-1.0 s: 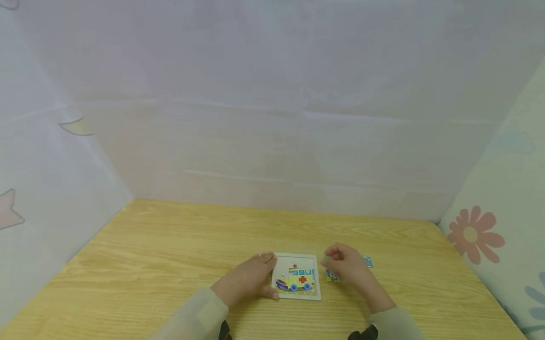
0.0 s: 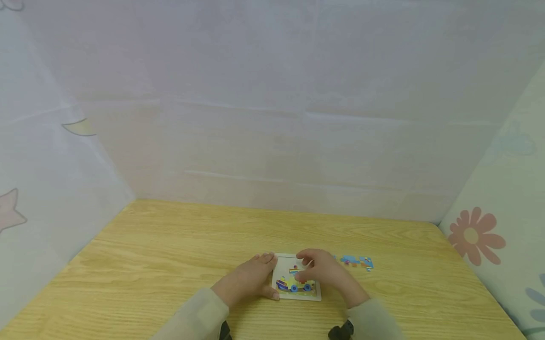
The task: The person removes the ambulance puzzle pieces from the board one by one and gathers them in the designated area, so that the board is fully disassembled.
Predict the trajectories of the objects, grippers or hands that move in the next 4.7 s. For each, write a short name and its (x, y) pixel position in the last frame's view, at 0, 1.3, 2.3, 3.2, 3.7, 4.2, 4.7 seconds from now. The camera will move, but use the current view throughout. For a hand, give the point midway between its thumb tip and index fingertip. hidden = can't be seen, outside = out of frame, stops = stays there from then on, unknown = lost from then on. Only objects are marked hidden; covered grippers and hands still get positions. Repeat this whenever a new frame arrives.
yellow puzzle piece with red siren and window: (294, 272) (295, 273) (297, 271) (299, 269) (308, 267) (320, 267) (332, 271)
right hand: (288, 267) (286, 277) (287, 273) (290, 260) (302, 257) (313, 258) (325, 261)

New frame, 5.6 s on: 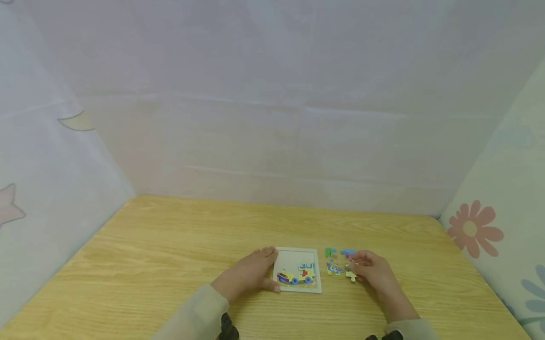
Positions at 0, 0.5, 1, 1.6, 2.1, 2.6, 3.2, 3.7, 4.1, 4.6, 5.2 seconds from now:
right hand: (343, 262) (345, 264) (346, 265) (347, 258) (334, 251) (314, 254) (296, 265) (295, 273) stops

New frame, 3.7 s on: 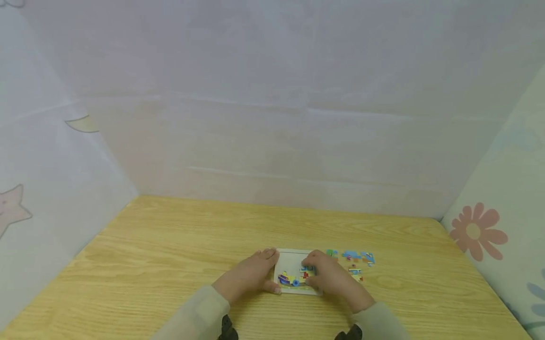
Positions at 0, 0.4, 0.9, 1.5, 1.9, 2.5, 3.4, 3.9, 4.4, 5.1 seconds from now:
puzzle piece with blue windows and red cross: (307, 270) (307, 270) (306, 269) (307, 268) (310, 266) (322, 264) (355, 268) (370, 269) (374, 272) (373, 273)
right hand: (296, 275) (296, 275) (298, 273) (298, 272) (298, 267) (309, 262) (340, 264) (355, 266) (361, 271) (364, 271)

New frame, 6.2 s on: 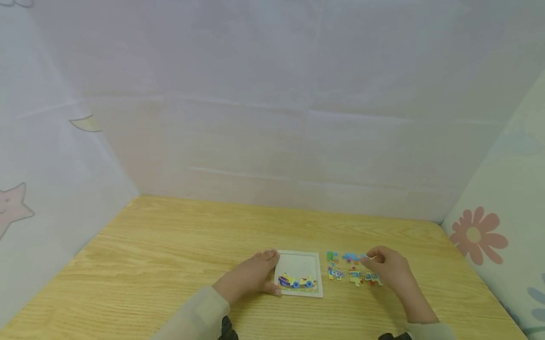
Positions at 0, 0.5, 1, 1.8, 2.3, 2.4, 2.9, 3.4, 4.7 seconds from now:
right hand: (356, 258) (335, 259) (316, 262) (288, 271) (278, 279) stops

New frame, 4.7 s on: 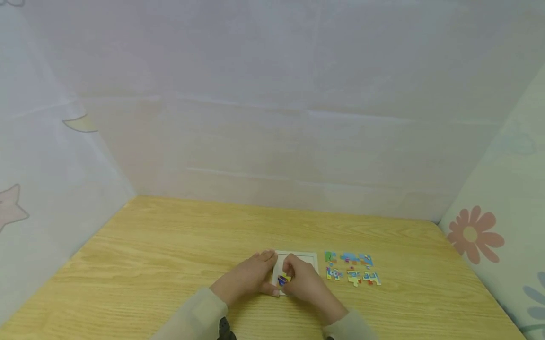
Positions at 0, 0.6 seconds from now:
right hand: (278, 282) (278, 271)

